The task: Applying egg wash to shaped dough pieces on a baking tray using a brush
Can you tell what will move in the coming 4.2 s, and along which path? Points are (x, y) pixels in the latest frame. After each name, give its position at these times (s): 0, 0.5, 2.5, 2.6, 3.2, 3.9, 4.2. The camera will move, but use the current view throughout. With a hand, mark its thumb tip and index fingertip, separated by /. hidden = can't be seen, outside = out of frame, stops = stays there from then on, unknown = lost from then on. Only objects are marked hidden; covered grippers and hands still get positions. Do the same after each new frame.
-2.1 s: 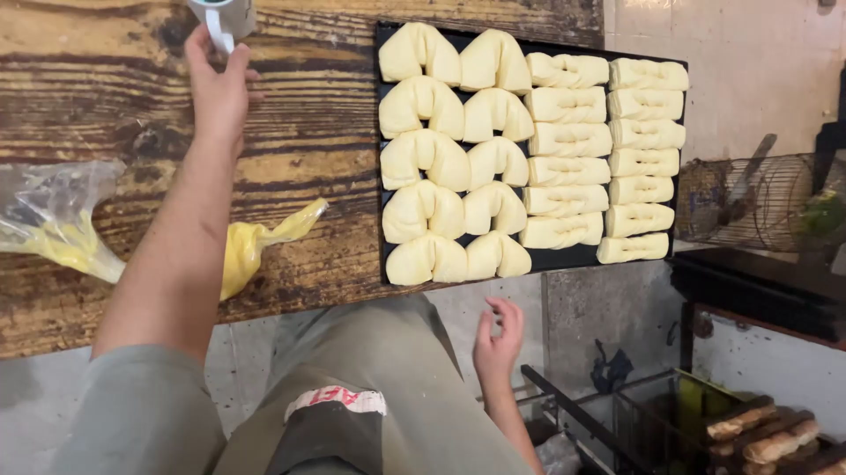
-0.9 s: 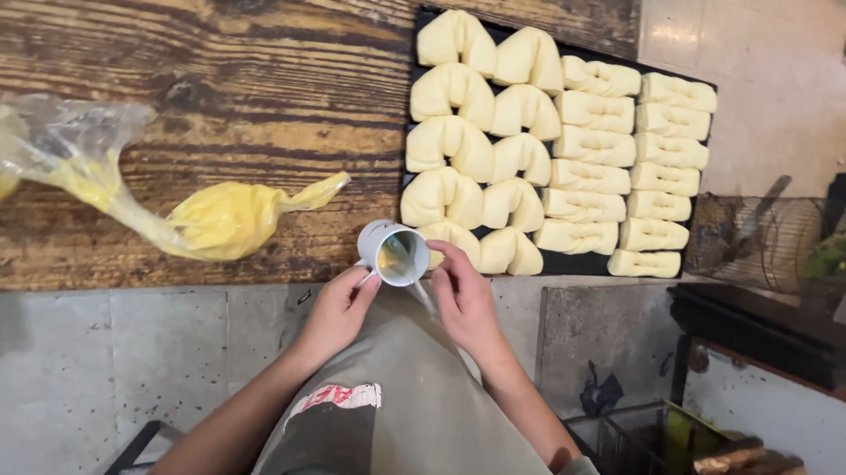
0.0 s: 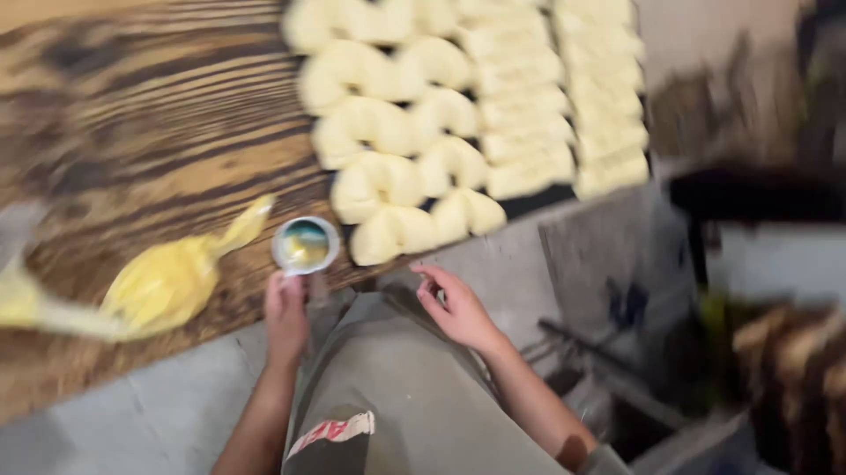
white mug: (305, 247) hidden hidden hidden (242, 220) (278, 232) (237, 239)
teal pastry brush with clear handle: (312, 261) hidden hidden hidden (240, 253) (281, 251) (245, 248)
brown egg: hidden hidden (457, 366) (458, 357) (515, 391) (535, 364) (555, 369)
left hand: (294, 277)/(297, 274) (329, 330)/(330, 326) (360, 350)/(347, 344) (361, 354)/(354, 353) (335, 371)/(328, 361) (289, 266)/(289, 260) (271, 287)/(264, 271)
right hand: (422, 291)/(415, 268) (479, 368)/(479, 359) (463, 364)/(460, 363) (462, 357)/(460, 355) (523, 384)/(518, 382) (539, 355)/(533, 354) (558, 360)/(552, 371)

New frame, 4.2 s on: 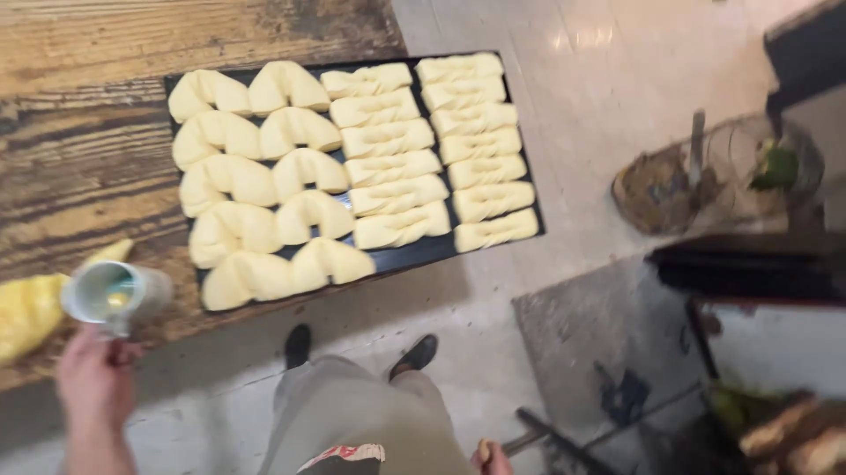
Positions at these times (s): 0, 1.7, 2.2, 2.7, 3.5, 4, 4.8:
white mug: (116, 296) (473, 31) outside outside outside outside outside
teal pastry brush with clear handle: (119, 303) (505, 9) outside outside outside stops
brown egg: (484, 451) hidden hidden hidden outside outside outside
left hand: (118, 338)/(111, 322) (501, 24)/(526, 34) outside outside outside outside outside
right hand: (488, 440)/(480, 453) (640, 81)/(637, 87) outside unknown

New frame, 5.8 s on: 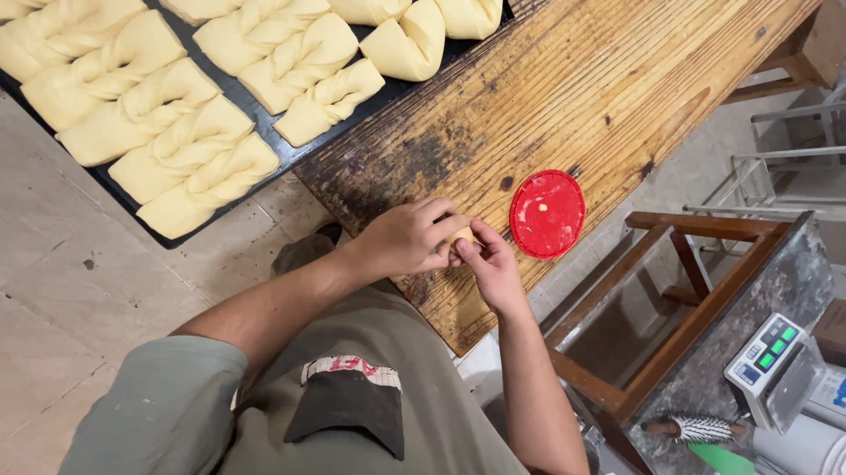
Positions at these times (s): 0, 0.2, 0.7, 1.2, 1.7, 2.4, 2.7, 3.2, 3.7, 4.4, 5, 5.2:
teal pastry brush with clear handle: (425, 255) (425, 255) (425, 255) (425, 255) (425, 255) (425, 255) (425, 255) (425, 255) (425, 255) (425, 255) (430, 245) (435, 237)
brown egg: (461, 237) (459, 237) (454, 235) (463, 246) (462, 244) (472, 256) (468, 297) (350, 350) hidden hidden hidden hidden
left hand: (447, 244)/(465, 224) (440, 243)/(464, 226) (436, 241)/(453, 220) (439, 230)/(448, 201) (454, 253)/(460, 225) (414, 238)/(421, 220) (288, 281)/(294, 272) (231, 400)/(232, 390) outside (188, 333)/(193, 324) (404, 268)/(398, 233) (407, 265)/(400, 258)
right hand: (461, 242)/(464, 219) (462, 245)/(464, 219) (460, 252)/(472, 213) (455, 264)/(471, 230) (449, 263)/(479, 225) (459, 273)/(493, 242) (456, 308)/(484, 278) (353, 357)/(359, 331) (219, 245)/(233, 242) (368, 371)/(374, 359) (417, 274)/(418, 258) (449, 247)/(443, 238)

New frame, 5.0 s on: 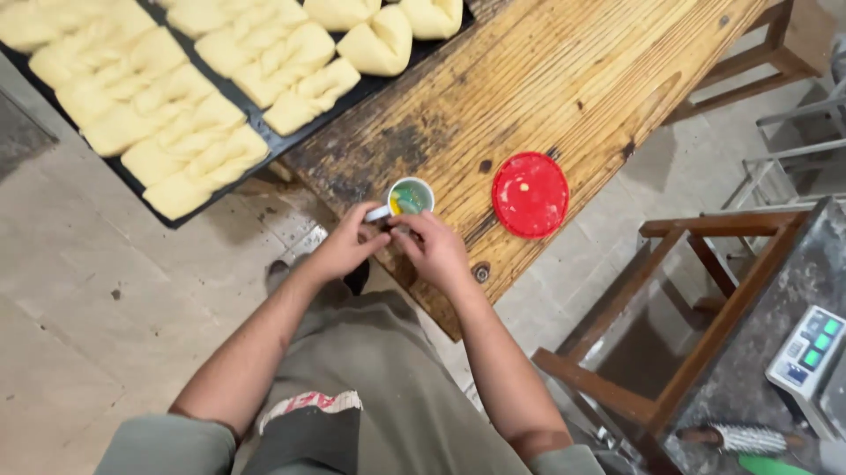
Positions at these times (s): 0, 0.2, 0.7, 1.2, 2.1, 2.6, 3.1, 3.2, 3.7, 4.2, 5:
white mug: (410, 201) (400, 207) stops
left hand: (386, 237)/(380, 207) (390, 236)/(384, 233) (392, 242)/(388, 248) (384, 230)/(391, 241) (384, 230)/(382, 249) (385, 236)/(382, 251) (391, 235)/(387, 250) (393, 237)/(389, 251) (389, 237)/(383, 251) stops
right hand: (393, 233)/(394, 218) (423, 208)/(418, 202) (412, 194)/(408, 191) (411, 190)/(408, 194) (414, 191)/(411, 191) (410, 191)/(411, 194) (411, 192)/(421, 201) (414, 193)/(426, 203) (407, 185)/(416, 195) (411, 188)/(411, 193) (413, 186)/(409, 193)

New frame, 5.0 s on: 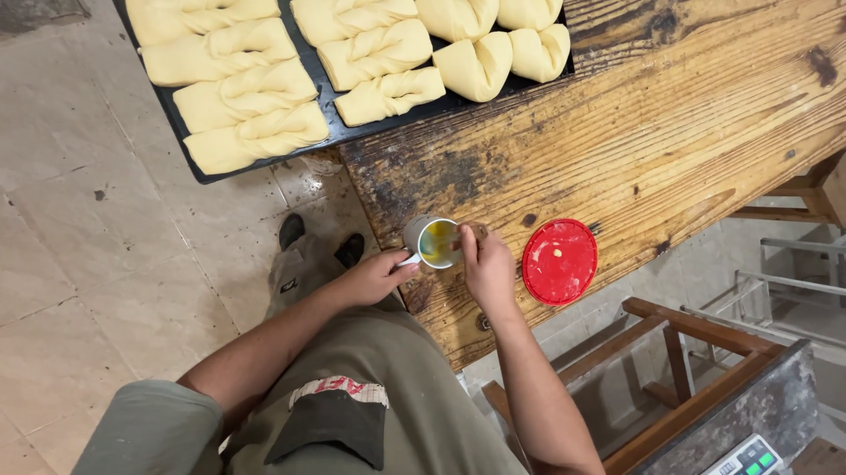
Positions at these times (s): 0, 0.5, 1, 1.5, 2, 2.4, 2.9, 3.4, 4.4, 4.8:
white mug: (436, 243) (436, 244) (434, 244) (435, 244) (435, 243) (434, 244) (435, 243) (436, 242) (411, 253) (287, 268)
teal pastry brush with clear handle: (447, 241) (450, 238) (450, 240) (446, 242) (451, 237) (450, 238) (450, 242) (451, 239) (426, 255) (274, 264)
left hand: (421, 267)/(404, 280) (420, 264)/(406, 276) (421, 267)/(407, 278) (420, 268)/(409, 276) (422, 267)/(409, 278) (421, 265)/(406, 278) (421, 269)/(406, 279) (423, 266)/(407, 278) (393, 258)/(397, 264) (259, 284)/(256, 313)
right hand: (463, 229)/(454, 232) (463, 228)/(459, 231) (463, 230)/(456, 231) (460, 229)/(454, 231) (462, 231)/(455, 232) (459, 230)/(454, 229) (459, 230)/(453, 230) (458, 232)/(453, 232) (436, 247)/(429, 242) (277, 261)/(288, 265)

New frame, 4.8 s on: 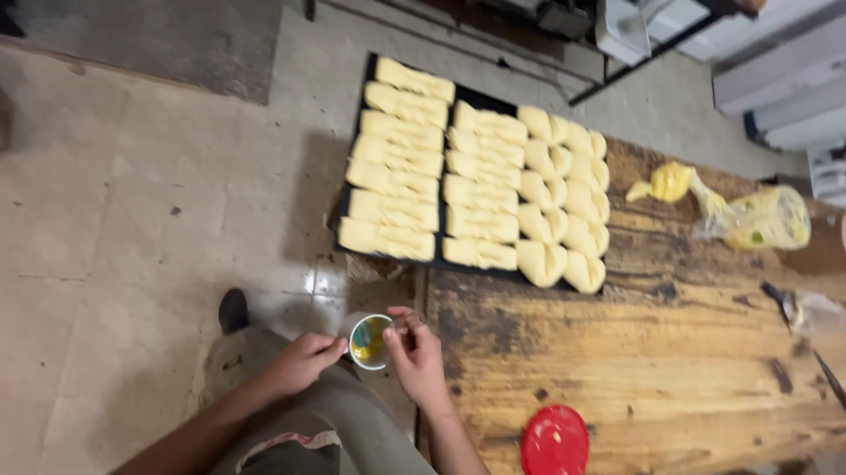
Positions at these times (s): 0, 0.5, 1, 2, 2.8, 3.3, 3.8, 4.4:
white mug: (373, 340) (181, 263) (122, 147) outside outside outside (631, 34) (630, 140)
teal pastry brush with clear handle: (385, 331) (159, 231) (136, 131) outside outside outside (633, 44) (626, 150)
left hand: (348, 343)/(330, 366) (144, 277)/(144, 302) (89, 163)/(83, 190) outside outside outside (634, 16)/(625, 3) (635, 129)/(632, 114)
right hand: (389, 330)/(392, 337) (167, 254)/(204, 203) (192, 140)/(192, 136) (339, 7)/(340, 25) outside (464, 61)/(454, 75) (452, 80)/(449, 77) (645, 106)/(632, 136)

